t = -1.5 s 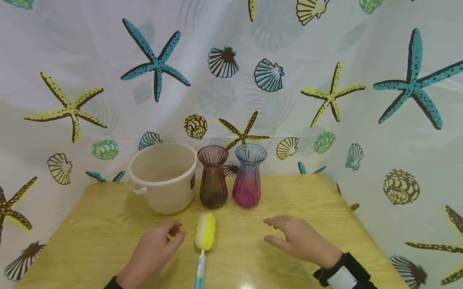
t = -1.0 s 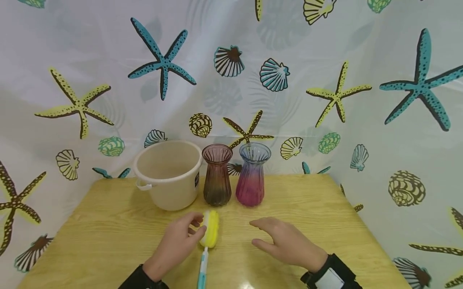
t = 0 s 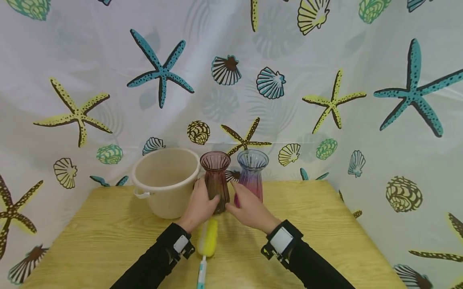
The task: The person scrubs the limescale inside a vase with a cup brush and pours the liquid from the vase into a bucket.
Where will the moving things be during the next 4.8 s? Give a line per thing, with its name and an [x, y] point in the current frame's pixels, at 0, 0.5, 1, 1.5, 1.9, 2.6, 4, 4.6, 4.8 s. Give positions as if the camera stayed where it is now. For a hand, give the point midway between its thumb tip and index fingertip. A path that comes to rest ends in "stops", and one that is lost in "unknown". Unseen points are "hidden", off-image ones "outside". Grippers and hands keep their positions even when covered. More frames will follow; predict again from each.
brown ribbed glass vase: [216, 183] [216, 183] [215, 183] [217, 187] [221, 186] [237, 211] [242, 238] stops
left hand: [214, 181] [214, 176] [213, 175] [215, 179] [220, 180] [236, 201] [242, 231] [225, 250] [214, 279]
right hand: [230, 189] [225, 174] [221, 173] [222, 179] [226, 181] [241, 202] [248, 224] [239, 224] [239, 225]

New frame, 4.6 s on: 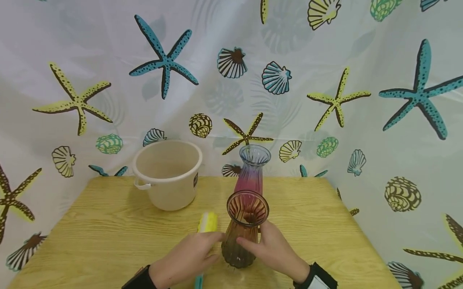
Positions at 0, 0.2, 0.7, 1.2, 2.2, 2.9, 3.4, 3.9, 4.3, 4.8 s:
yellow sponge cup brush with blue handle: [203, 254] [203, 254] [203, 256] [206, 250] [179, 171] [218, 153] [242, 172] [246, 178] [246, 185] [249, 217]
left hand: [227, 243] [215, 271] outside [218, 284] [182, 167] [219, 138] [247, 156] [253, 164] [255, 169] [255, 203]

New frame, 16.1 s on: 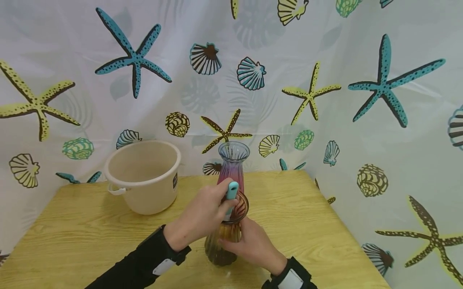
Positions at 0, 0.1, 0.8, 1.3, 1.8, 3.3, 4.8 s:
left hand: [237, 196] [234, 194] [233, 198] [242, 204] [237, 195] [235, 197] [240, 188]

